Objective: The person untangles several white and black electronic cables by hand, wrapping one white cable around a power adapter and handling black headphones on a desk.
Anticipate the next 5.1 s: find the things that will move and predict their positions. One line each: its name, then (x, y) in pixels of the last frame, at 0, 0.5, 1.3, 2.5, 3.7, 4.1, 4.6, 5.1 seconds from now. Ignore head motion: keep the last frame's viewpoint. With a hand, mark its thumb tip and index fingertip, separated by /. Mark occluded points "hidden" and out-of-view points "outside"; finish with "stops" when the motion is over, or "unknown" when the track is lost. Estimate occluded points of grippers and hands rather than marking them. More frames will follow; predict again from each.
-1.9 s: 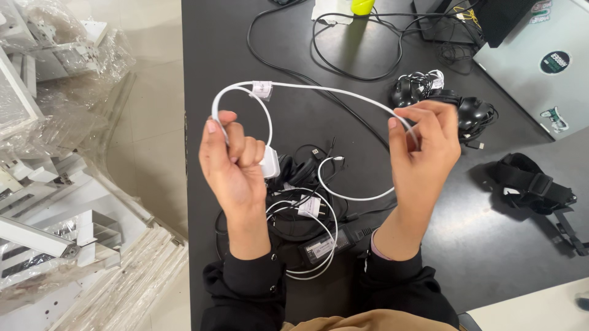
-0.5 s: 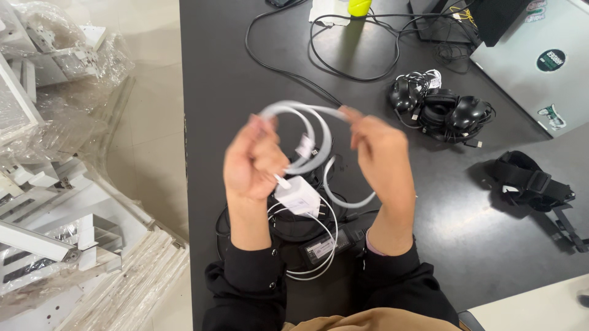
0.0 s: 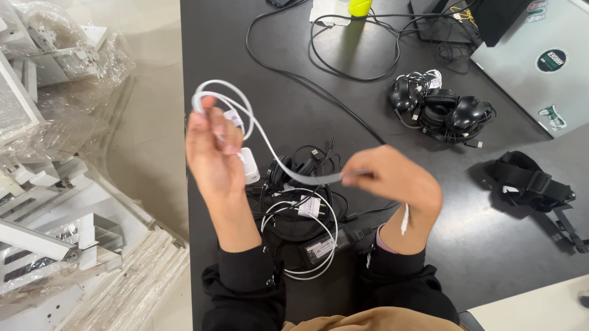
white charger with cable: (247, 156) (294, 166) (269, 157) (282, 174) (314, 167) (276, 161) (277, 163) (306, 138)
left hand: (193, 115)/(213, 102) (294, 126)/(309, 133) (251, 111)/(266, 113) (240, 117)/(252, 126) (298, 133)/(315, 150) (222, 120)/(250, 119) (225, 125)/(250, 120) (314, 136)/(318, 142)
right hand: (350, 184)/(345, 177) (334, 218)/(327, 221) (357, 139)/(350, 132) (361, 166)/(363, 159) (340, 129)/(328, 113) (357, 122)/(347, 117) (316, 153)/(313, 139) (320, 156)/(325, 151)

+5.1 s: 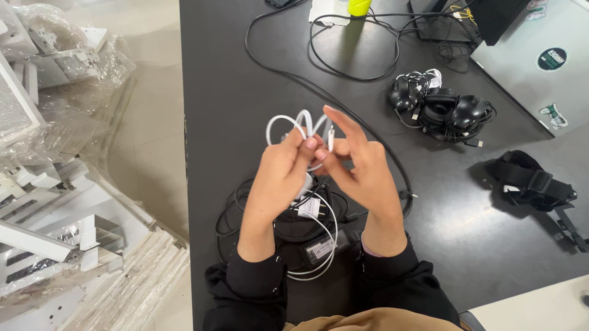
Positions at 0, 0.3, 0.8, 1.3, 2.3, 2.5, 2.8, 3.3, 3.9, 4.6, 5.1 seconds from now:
white charger with cable: (304, 138) (325, 147) (315, 184) (350, 154) (358, 160) (354, 154) (336, 122) (331, 126) (319, 124) (304, 115) (321, 112)
left hand: (312, 136)/(316, 142) (321, 151)/(324, 163) (314, 135)/(310, 148) (350, 184)/(339, 157) (347, 192)/(354, 145) (352, 188)/(342, 145) (343, 153)/(320, 116) (349, 148)/(309, 124) (339, 141)/(299, 121) (320, 128)/(282, 110) (329, 138)/(310, 98)
right hand: (318, 156)/(323, 151) (321, 155)/(324, 133) (310, 150)/(305, 126) (412, 121)/(391, 110) (448, 122)/(441, 110) (414, 126)/(414, 109) (367, 117)/(366, 93) (357, 122)/(356, 101) (348, 125)/(350, 102) (328, 137)/(333, 106) (347, 125)/(353, 94)

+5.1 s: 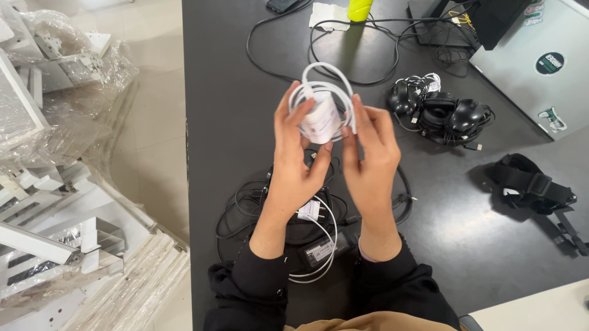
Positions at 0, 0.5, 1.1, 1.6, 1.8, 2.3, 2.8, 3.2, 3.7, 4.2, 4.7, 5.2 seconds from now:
white charger with cable: (322, 114) (318, 113) (317, 115) (323, 122) (320, 122) (325, 119) (320, 119) (325, 127) (321, 125) (412, 102) (401, 115) (397, 124)
left hand: (330, 140)/(311, 100) (331, 140)/(310, 106) (328, 144)/(304, 110) (335, 149)/(307, 114) (331, 151)/(303, 114) (328, 143)/(309, 107) (330, 141)/(294, 99) (317, 132)/(309, 109) (314, 131)/(306, 133) (311, 137)/(298, 114) (300, 131)/(298, 113) (291, 127)/(300, 114)
right hand: (348, 127)/(353, 96) (350, 125)/(354, 97) (341, 138)/(348, 134) (336, 147)/(346, 117) (333, 149)/(341, 130) (328, 146)/(343, 104) (328, 139)/(336, 98) (343, 127)/(347, 93) (315, 144)/(334, 95) (415, 103)/(427, 89) (406, 121)/(418, 104) (327, 162)/(329, 131)

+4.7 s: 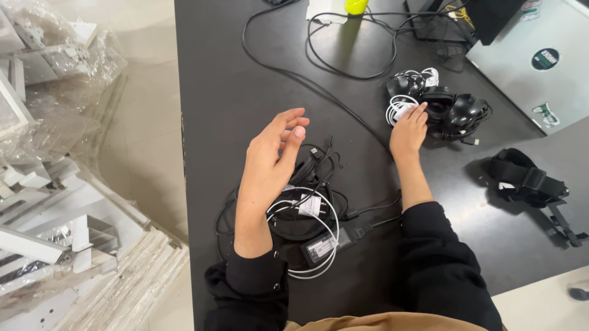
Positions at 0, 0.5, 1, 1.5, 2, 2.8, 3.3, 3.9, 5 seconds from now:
white charger with cable: (309, 209) (309, 209) (306, 202) (303, 166) (306, 175) (300, 171) (286, 177) (281, 167) (295, 167)
black headphones with cord: (304, 177) (304, 177) (305, 170) (305, 136) (294, 134) stops
black power brick with cord: (326, 246) (326, 246) (318, 249) (312, 224) (307, 200) stops
left hand: (302, 127)/(300, 108) (294, 123)/(303, 110) (297, 128)/(308, 114) (294, 134)/(304, 119) (311, 149)/(306, 127) (283, 148)/(288, 133) (278, 142)/(270, 136) (271, 154)/(271, 151) (274, 155)/(273, 140)
right hand: (405, 116)/(418, 99) (327, 157)/(329, 126) (315, 265)/(268, 233) (288, 223)/(269, 182) (298, 179)/(287, 164) (314, 161)/(304, 150) (279, 157)/(277, 146) (282, 158)/(284, 153) (302, 143)/(307, 121)

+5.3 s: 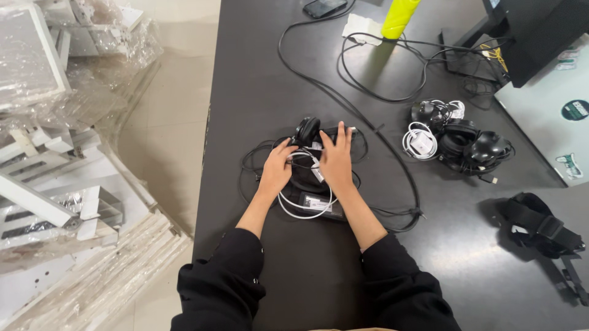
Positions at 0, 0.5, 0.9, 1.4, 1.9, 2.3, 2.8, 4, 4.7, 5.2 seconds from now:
white charger with cable: (314, 174) (301, 158) (303, 158) (303, 155) (303, 157) (302, 156) (301, 161) (308, 148) (311, 149) (313, 152)
black headphones with cord: (311, 145) (300, 136) (301, 132) stops
left hand: (287, 158)/(295, 145) (273, 145)/(269, 133) (293, 160)/(299, 147) (298, 157)/(297, 144) (298, 165)/(299, 145) (305, 161)/(302, 145) (299, 152)/(295, 154) (289, 147)/(290, 143) (294, 150)/(296, 151) (297, 151)/(297, 152)
right hand: (326, 149)/(322, 129) (314, 144)/(324, 127) (309, 156)/(310, 140) (309, 152)/(311, 145) (307, 169)/(311, 150) (302, 162)/(312, 150) (293, 175)/(296, 146) (309, 152)/(306, 142) (320, 145)/(319, 143) (316, 150)/(314, 147)

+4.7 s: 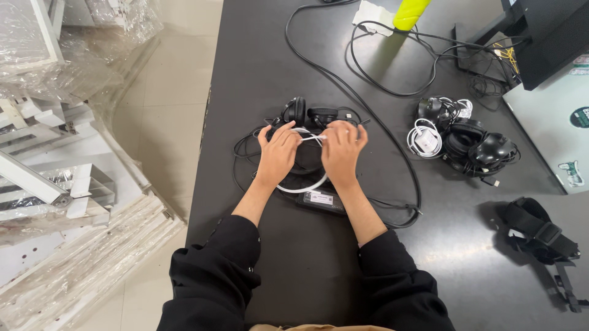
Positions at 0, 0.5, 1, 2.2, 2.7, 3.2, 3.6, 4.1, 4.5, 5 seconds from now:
white charger with cable: (315, 142) (316, 144) (320, 150) (333, 152) (338, 146) (352, 137) (348, 133) (352, 135) (359, 132) (364, 133)
left hand: (297, 141)/(299, 142) (300, 143)/(300, 144) (302, 146)/(299, 145) (303, 151)/(300, 151) (304, 153)/(299, 151) (302, 150)/(299, 146) stops
right hand: (324, 138)/(324, 135) (319, 143)/(317, 140) (327, 137)/(325, 134) (334, 130)/(335, 127) (329, 133)/(329, 132) (310, 140)/(312, 138) (338, 128)/(338, 124) (337, 129)/(337, 128) (318, 138)/(318, 136) (314, 138)/(309, 132)

